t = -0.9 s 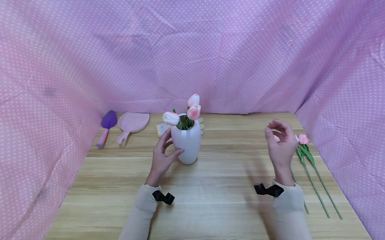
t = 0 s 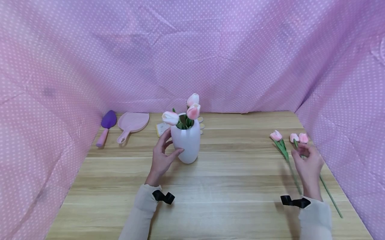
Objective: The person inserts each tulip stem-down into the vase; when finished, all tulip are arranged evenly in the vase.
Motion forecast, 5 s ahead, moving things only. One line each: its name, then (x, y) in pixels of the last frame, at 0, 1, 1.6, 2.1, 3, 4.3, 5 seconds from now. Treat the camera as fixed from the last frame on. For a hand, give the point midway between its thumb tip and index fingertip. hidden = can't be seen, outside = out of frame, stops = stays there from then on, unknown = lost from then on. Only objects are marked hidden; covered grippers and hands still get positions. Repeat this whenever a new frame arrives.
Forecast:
pink tulip with green stem: (288, 163) (290, 164) (290, 164) (291, 163) (297, 150) (305, 131) (310, 122)
right hand: (297, 148) (293, 168) (294, 168) (295, 168) (297, 154) (294, 134) (293, 120)

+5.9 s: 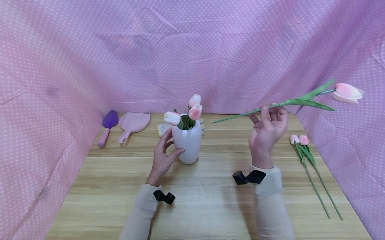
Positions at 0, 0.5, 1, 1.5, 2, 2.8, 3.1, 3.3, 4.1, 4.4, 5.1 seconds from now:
pink tulip with green stem: (286, 103) (266, 96) (242, 96) (222, 103) (216, 105) (211, 106) (203, 108) stops
right hand: (268, 104) (245, 100) (224, 102) (206, 110) (201, 114) (203, 110) (197, 116) (202, 118) (245, 119) (267, 123) (313, 138)

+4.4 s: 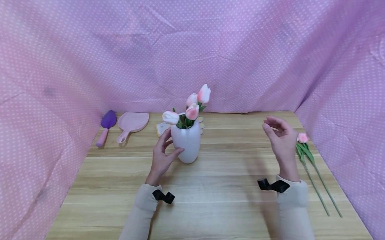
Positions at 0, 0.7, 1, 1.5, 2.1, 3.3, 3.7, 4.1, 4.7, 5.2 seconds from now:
pink tulip with green stem: (305, 166) (305, 166) (305, 166) (305, 166) (305, 165) (306, 163) (306, 158) (308, 153) (324, 141) (336, 134)
right hand: (266, 121) (312, 136) (320, 146) (314, 161) (311, 167) (309, 165) (307, 162) (310, 156) (321, 145) (324, 139)

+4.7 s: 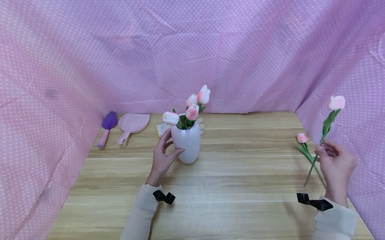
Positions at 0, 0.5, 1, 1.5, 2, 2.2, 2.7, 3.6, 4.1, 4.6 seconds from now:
pink tulip with green stem: (322, 140) (334, 133) (335, 127) (321, 121) (302, 112) (291, 109) (272, 101) (231, 103) (221, 109) (214, 112)
right hand: (321, 145) (324, 139) (320, 130) (303, 122) (284, 113) (274, 110) (255, 103) (215, 109) (204, 115) (199, 118)

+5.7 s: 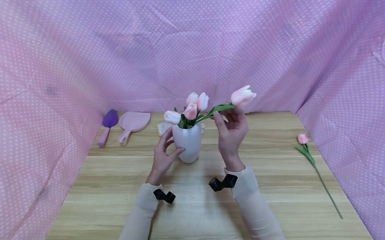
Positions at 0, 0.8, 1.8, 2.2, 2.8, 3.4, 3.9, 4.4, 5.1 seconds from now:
pink tulip with green stem: (214, 111) (207, 111) (203, 113) stops
right hand: (219, 109) (208, 111) (212, 113) (232, 115) (279, 118) (319, 128) (325, 146) (320, 163) (319, 168)

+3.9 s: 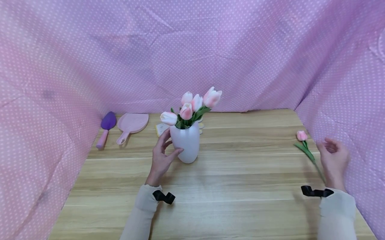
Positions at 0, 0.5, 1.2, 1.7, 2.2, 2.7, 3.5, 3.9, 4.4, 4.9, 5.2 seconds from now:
pink tulip with green stem: (315, 164) (315, 164) (315, 164) (315, 164) (316, 161) (320, 149) (322, 133) (324, 126) (322, 124) (308, 123) (294, 120)
right hand: (323, 142) (319, 160) (319, 164) (319, 165) (320, 163) (318, 153) (319, 135) (317, 127) (314, 122) (301, 119) (286, 117)

